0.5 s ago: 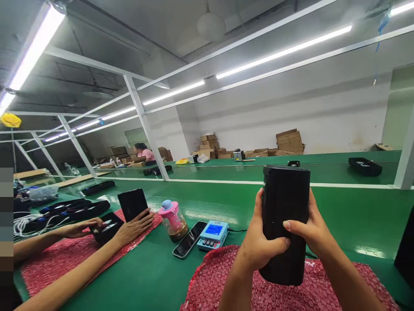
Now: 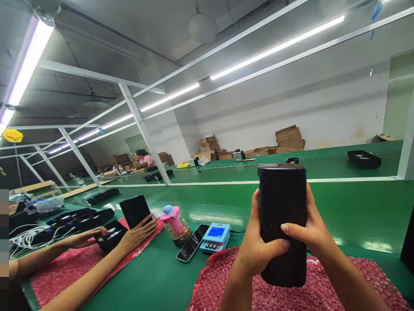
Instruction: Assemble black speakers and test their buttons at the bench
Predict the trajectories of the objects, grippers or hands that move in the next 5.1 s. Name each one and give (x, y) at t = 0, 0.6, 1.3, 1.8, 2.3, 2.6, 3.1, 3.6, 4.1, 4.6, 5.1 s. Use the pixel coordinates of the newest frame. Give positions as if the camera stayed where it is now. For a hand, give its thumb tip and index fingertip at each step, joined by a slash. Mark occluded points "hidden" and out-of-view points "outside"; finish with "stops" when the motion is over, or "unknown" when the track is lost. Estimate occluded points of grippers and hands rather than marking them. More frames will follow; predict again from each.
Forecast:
right hand: (281, 221)/(297, 178) (285, 225)/(297, 178) (285, 217)/(296, 180) (284, 215)/(292, 181) stops

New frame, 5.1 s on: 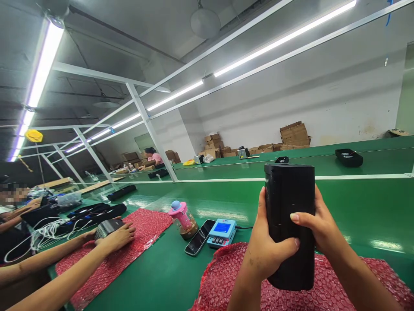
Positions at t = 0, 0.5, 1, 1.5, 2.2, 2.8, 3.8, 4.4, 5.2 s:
left hand: (299, 242)/(264, 190) (299, 243)/(264, 191) (300, 243)/(264, 191) (301, 242)/(263, 192) (301, 241)/(263, 192) (301, 239)/(264, 191) (301, 237)/(265, 192) (298, 230)/(266, 190) unknown
right hand: (290, 212)/(297, 180) (290, 211)/(296, 180) (291, 212)/(297, 179) (292, 212)/(296, 181) (293, 210)/(296, 181) (293, 211)/(299, 179) (293, 209)/(295, 178) (288, 214)/(308, 173) unknown

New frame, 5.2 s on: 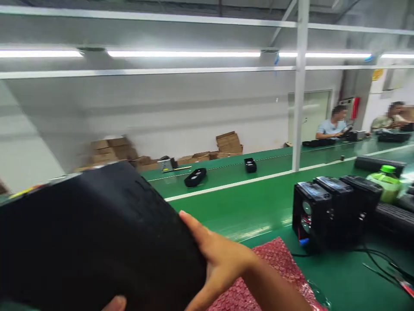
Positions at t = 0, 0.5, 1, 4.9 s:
black speaker: hidden hidden (220, 190) (233, 213)

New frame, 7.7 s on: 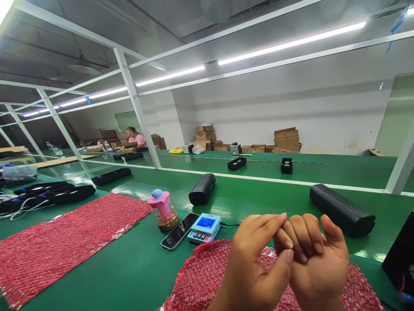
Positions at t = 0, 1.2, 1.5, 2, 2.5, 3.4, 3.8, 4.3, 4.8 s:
left hand: (284, 253)/(294, 222) (281, 254)/(293, 224) (282, 252)/(292, 227) (292, 265)/(295, 226) (280, 252)/(295, 233) (284, 266)/(293, 233) (281, 264)/(293, 236) (274, 275)/(290, 242) (271, 269)/(288, 238)
right hand: (325, 216)/(321, 254) (307, 240)/(298, 272) (306, 244)/(300, 275) (313, 247)/(307, 283) (302, 249)/(296, 280) (303, 246)/(300, 283) (302, 249)/(298, 281) (295, 251)/(292, 280) (296, 248)/(294, 281)

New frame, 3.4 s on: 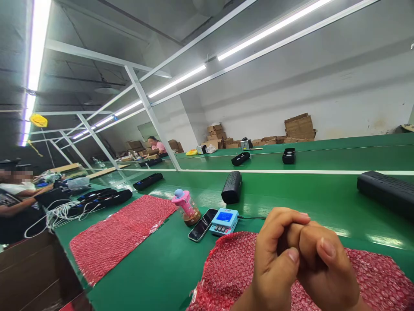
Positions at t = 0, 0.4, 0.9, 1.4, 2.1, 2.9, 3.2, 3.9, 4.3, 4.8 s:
left hand: (301, 257)/(308, 224) (298, 255)/(309, 228) (291, 266)/(305, 233) (288, 261)/(303, 229) (288, 254)/(302, 222) (277, 236)/(289, 233) (278, 236)/(289, 236) (270, 234)/(285, 234) stops
right hand: (320, 239)/(320, 276) (318, 242)/(317, 273) (311, 243)/(310, 272) (312, 240)/(313, 273) (312, 229)/(311, 262) (325, 234)/(313, 251) (334, 266)/(313, 251) (298, 284)/(307, 257) (331, 291)/(309, 253) (330, 279)/(308, 254)

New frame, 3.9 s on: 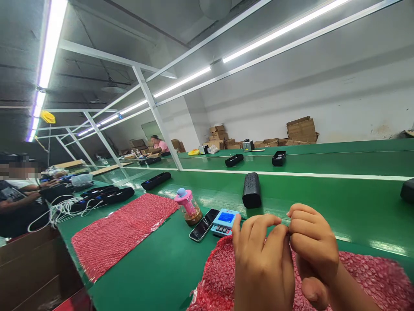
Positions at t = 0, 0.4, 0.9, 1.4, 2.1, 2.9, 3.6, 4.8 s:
black speaker: (252, 190) (252, 190) (252, 190) (252, 190) (252, 190) (252, 190) (274, 191) (238, 181)
left hand: (275, 235)/(290, 236) (277, 238)/(292, 241) (277, 237)/(291, 238) (275, 236)/(289, 239) (276, 234)/(288, 232) (253, 192)/(246, 192) (274, 208)/(270, 195) (259, 189)/(238, 180)
right hand: (306, 285)/(313, 260) (339, 293)/(314, 255) (338, 281)/(313, 257) (345, 247)/(316, 251) (350, 226)/(318, 242) (305, 176)/(297, 189) (284, 195)/(280, 199) (260, 201)/(265, 177)

